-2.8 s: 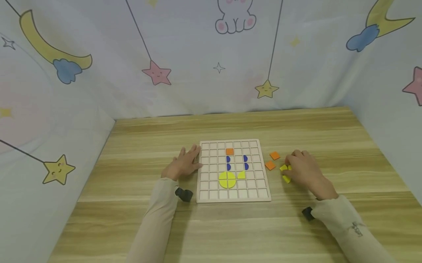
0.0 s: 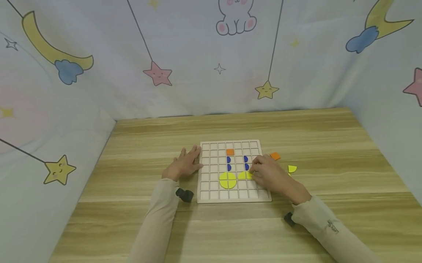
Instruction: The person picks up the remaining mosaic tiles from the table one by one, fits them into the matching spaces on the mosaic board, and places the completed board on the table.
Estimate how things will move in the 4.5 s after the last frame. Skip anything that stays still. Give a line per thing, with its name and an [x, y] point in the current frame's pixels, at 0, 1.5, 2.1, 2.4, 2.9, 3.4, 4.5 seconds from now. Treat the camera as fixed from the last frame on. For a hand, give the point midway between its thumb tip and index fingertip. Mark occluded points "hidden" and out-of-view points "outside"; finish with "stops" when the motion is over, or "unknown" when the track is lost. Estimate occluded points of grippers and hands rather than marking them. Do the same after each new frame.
yellow quarter-circle tile: hidden [286, 178] [281, 176] [277, 176] [257, 175] [245, 179] [243, 182]
right hand: [247, 174] [283, 175] [274, 176] [271, 176] [254, 176] [241, 181] [239, 183]

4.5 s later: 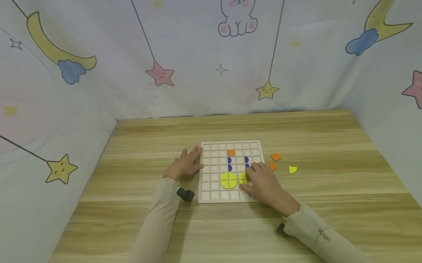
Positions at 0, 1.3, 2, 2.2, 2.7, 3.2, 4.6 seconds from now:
yellow quarter-circle tile: [293, 169] [293, 169] [292, 169] [291, 168] [273, 170] [258, 181] [251, 184]
right hand: [240, 183] [285, 168] [288, 169] [286, 168] [269, 169] [254, 181] [257, 176]

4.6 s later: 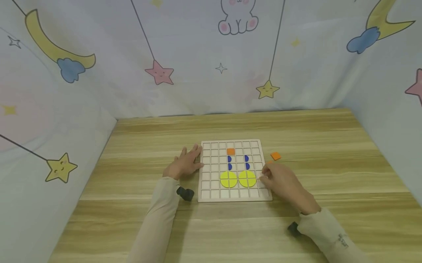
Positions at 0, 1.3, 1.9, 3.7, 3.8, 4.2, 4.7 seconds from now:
orange square tile: hidden [271, 165] [267, 158] [238, 150] stops
right hand: [258, 175] [266, 165] [262, 158] [235, 150] stops

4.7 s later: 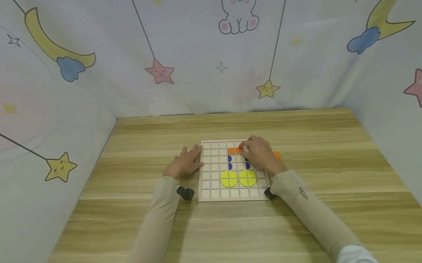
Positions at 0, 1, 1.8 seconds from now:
right hand: [236, 150] [258, 147] [272, 155]

